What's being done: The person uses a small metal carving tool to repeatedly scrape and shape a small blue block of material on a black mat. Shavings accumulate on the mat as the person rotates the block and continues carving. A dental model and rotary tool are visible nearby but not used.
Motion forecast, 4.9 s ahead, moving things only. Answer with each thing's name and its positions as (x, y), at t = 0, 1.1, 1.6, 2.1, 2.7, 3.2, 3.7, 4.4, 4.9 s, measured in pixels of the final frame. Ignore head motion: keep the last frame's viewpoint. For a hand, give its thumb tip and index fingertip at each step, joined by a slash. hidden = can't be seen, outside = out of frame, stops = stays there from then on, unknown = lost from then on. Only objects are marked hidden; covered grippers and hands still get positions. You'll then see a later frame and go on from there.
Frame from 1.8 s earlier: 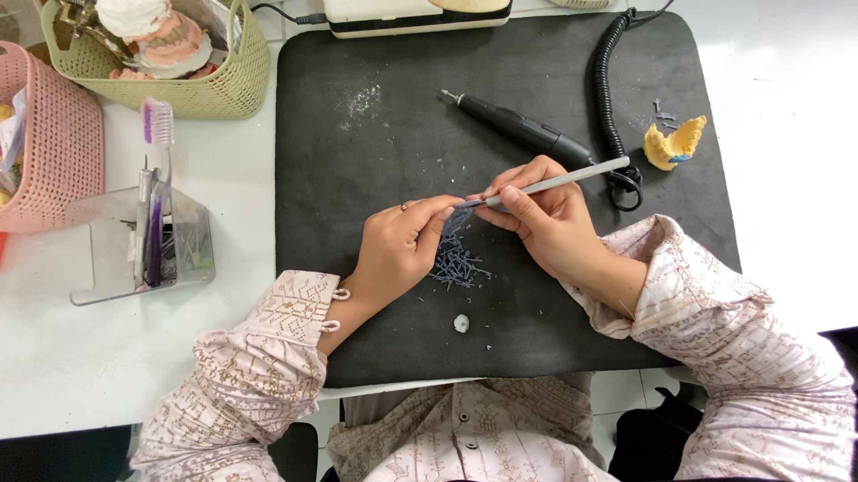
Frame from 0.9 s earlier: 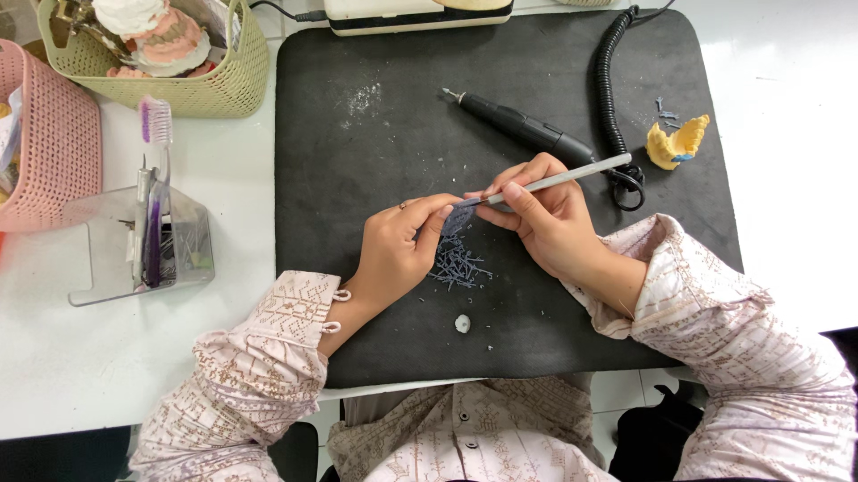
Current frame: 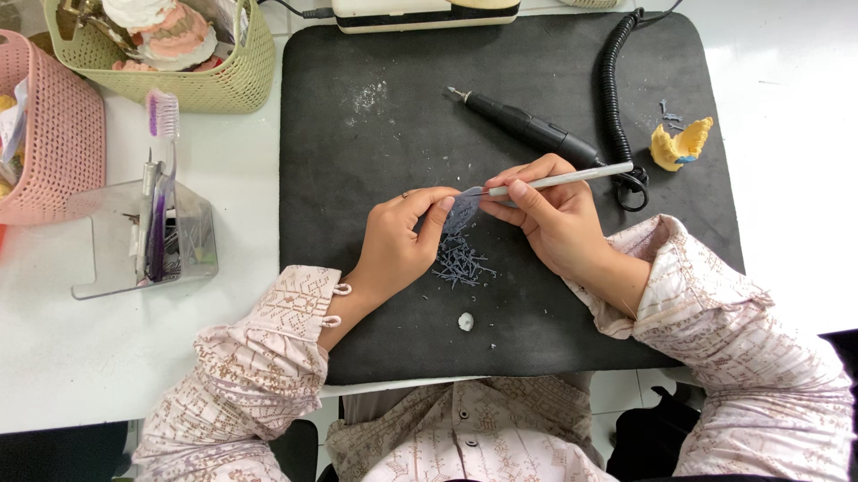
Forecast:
left hand: (451, 200)/(459, 197) (445, 197)/(457, 195) (451, 203)/(462, 203) (445, 196)/(455, 191) (446, 201)/(456, 193) (447, 206)/(456, 198) (452, 211)/(459, 204) stops
right hand: (518, 182)/(516, 183) (510, 178)/(512, 177) (504, 181)/(507, 183) (522, 174)/(519, 175) (521, 179)/(517, 178) (518, 179)/(515, 181) (519, 190)/(521, 185) (519, 197)/(523, 199) (520, 197)/(520, 193)

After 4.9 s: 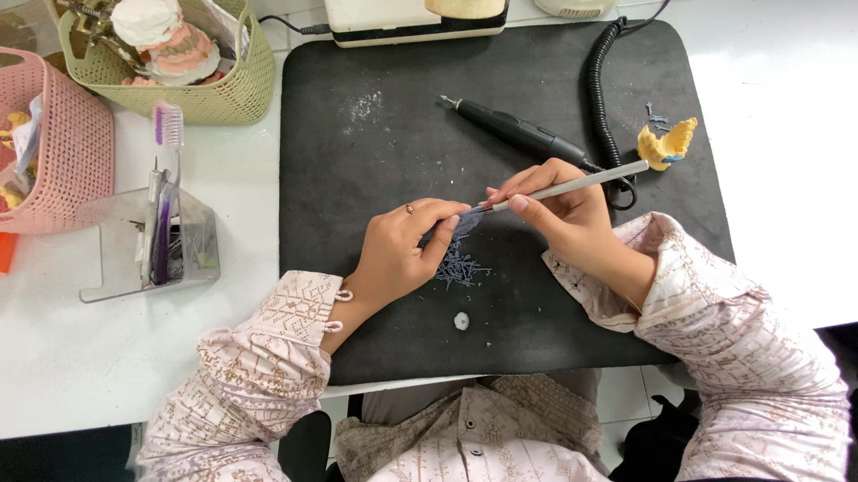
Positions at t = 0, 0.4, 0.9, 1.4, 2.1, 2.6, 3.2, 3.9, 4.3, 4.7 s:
blue block of material: (465, 224) (450, 225) (460, 228) (451, 226) (444, 212) (427, 213) (413, 203) (449, 212) (460, 213) (473, 217)
metal carving knife: (563, 187) (557, 199) (553, 239) (551, 227) (561, 201) (563, 199) (541, 210) (526, 220) (518, 219) (515, 217)
left hand: (456, 216)/(461, 208) (453, 214)/(448, 208) (453, 219)/(447, 216) (443, 210)/(438, 209) (451, 216)/(442, 192) (433, 215)/(412, 207) (404, 197)/(396, 186) (432, 201)/(425, 195) (459, 215)/(458, 204) (446, 219)/(466, 196)
right hand: (517, 201)/(518, 196) (513, 208)/(514, 203) (496, 236)/(498, 229) (499, 228)/(501, 221) (519, 206)/(518, 196) (525, 197)/(514, 189) (507, 211)/(496, 191) (488, 218)/(480, 196) (474, 224)/(485, 201) (471, 233)/(487, 202)

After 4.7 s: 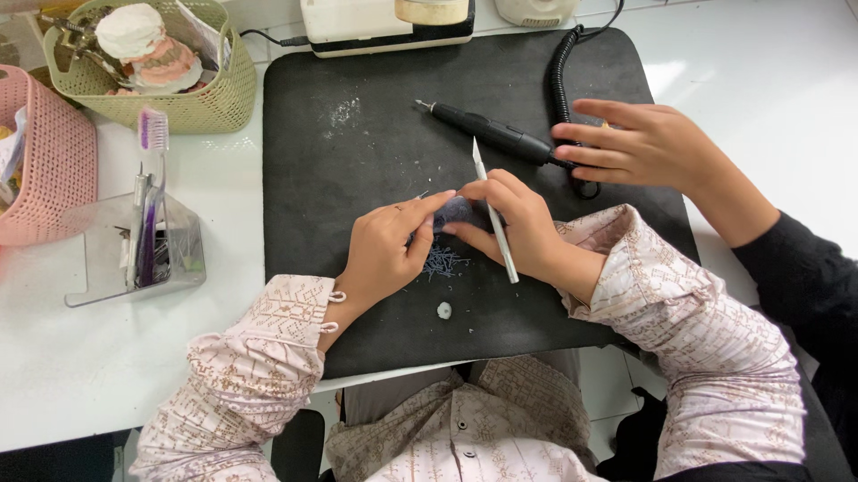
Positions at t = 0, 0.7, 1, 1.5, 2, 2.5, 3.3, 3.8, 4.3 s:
blue block of material: (454, 213) (456, 219) (472, 220) (449, 223) (433, 217) (419, 211) (378, 183) (380, 186) (387, 193)
metal carving knife: (495, 212) (494, 214) (497, 220) (496, 222) (519, 208) (516, 217) (489, 212) (508, 198) (491, 187)
left hand: (429, 216)/(447, 193) (442, 233)/(455, 200) (448, 234)/(456, 215) (442, 235)/(446, 205) (430, 228)/(429, 194) (415, 217)/(421, 189) (374, 186)/(361, 161) (376, 190)/(361, 165) (383, 189)/(381, 173)
right hand: (454, 229)/(467, 198) (452, 236)/(467, 203) (457, 240)/(465, 218) (458, 228)/(459, 217) (479, 208)/(484, 205) (476, 218)/(475, 210) (464, 214)/(463, 197) (488, 196)/(479, 202) (475, 195)/(471, 190)

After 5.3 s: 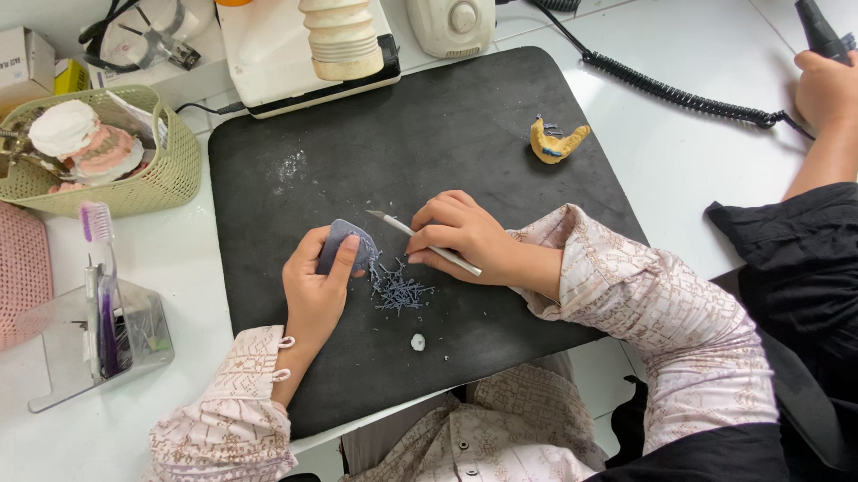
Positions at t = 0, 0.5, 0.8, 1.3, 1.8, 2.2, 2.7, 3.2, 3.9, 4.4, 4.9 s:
blue block of material: (347, 248) (352, 254) (355, 249) (348, 248) (353, 256) (352, 255) (349, 243) (332, 236) (343, 238) stops
metal carving knife: (425, 242) (428, 243) (425, 232) (423, 233) (428, 238) (425, 242) (418, 232) (418, 227) (401, 257) stops
left hand: (352, 238)/(354, 236) (351, 241)/(355, 245) (344, 240)/(354, 234) (359, 247)/(345, 227) (338, 246)/(350, 239) (316, 244)/(357, 228) (329, 238)/(307, 195) (323, 234)/(292, 195) (331, 231)/(323, 207) stops
right hand: (414, 264)/(414, 253) (413, 266)/(418, 254) (415, 249)/(410, 237) (414, 243)/(405, 235) (418, 246)/(408, 240) (416, 248)/(405, 242) (417, 243)/(400, 235) (430, 243)/(402, 227) (418, 51)/(409, 49) (504, 20)/(514, 13) (614, 104)/(614, 105)

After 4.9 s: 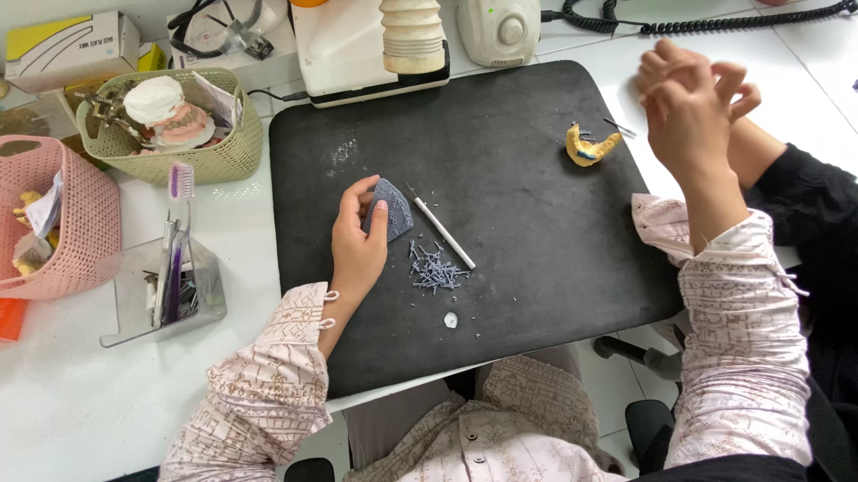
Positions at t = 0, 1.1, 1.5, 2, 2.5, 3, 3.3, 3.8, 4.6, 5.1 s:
blue block of material: (390, 210) (392, 211) (388, 218) (384, 220) (392, 223) (390, 220) (398, 216) (404, 217) (416, 222) (425, 229)
metal carving knife: (441, 229) (438, 217) (443, 204) (496, 173) (493, 169) (494, 158) (484, 236) (485, 224) (488, 182) (496, 184)
left hand: (382, 204)/(376, 181) (395, 207)/(387, 185) (384, 201)/(387, 192) (373, 199)/(379, 188) (380, 207)/(387, 194) (384, 210)/(387, 193) (385, 209)/(392, 189) (388, 213)/(395, 196) (410, 218)/(414, 203) (415, 225)/(422, 211)
right hand: (645, 107)/(645, 109) (439, 225)/(420, 206) (446, 203)/(425, 204) (473, 177)/(451, 169) (475, 164)/(459, 168) (476, 157)/(464, 147) (453, 230)/(446, 218) (455, 221)/(450, 209) (464, 200)/(459, 191) (465, 204)/(464, 196)

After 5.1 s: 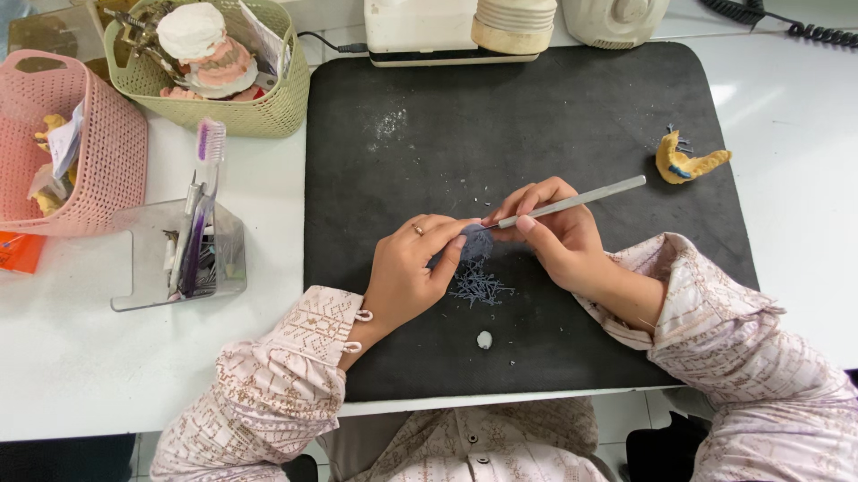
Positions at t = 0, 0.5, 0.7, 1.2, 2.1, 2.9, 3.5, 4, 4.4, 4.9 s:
metal carving knife: (566, 204) (569, 205) (570, 205) (565, 213) (558, 211) (554, 216) (553, 218) (563, 209) (560, 210) (555, 206)
left hand: (461, 237)/(472, 222) (471, 244)/(476, 234) (472, 246)/(477, 238) (470, 249)/(477, 243) (468, 241)/(475, 236) (465, 233)/(472, 228) (465, 229)/(472, 225) stops
right hand: (522, 219)/(523, 209) (519, 225)/(525, 216) (519, 229)/(524, 218) (513, 240)/(521, 230) (511, 234)/(515, 226) (506, 233)/(513, 224) (504, 233)/(508, 227) (515, 223)/(520, 217) (510, 225)/(514, 219) (505, 225)/(509, 217)

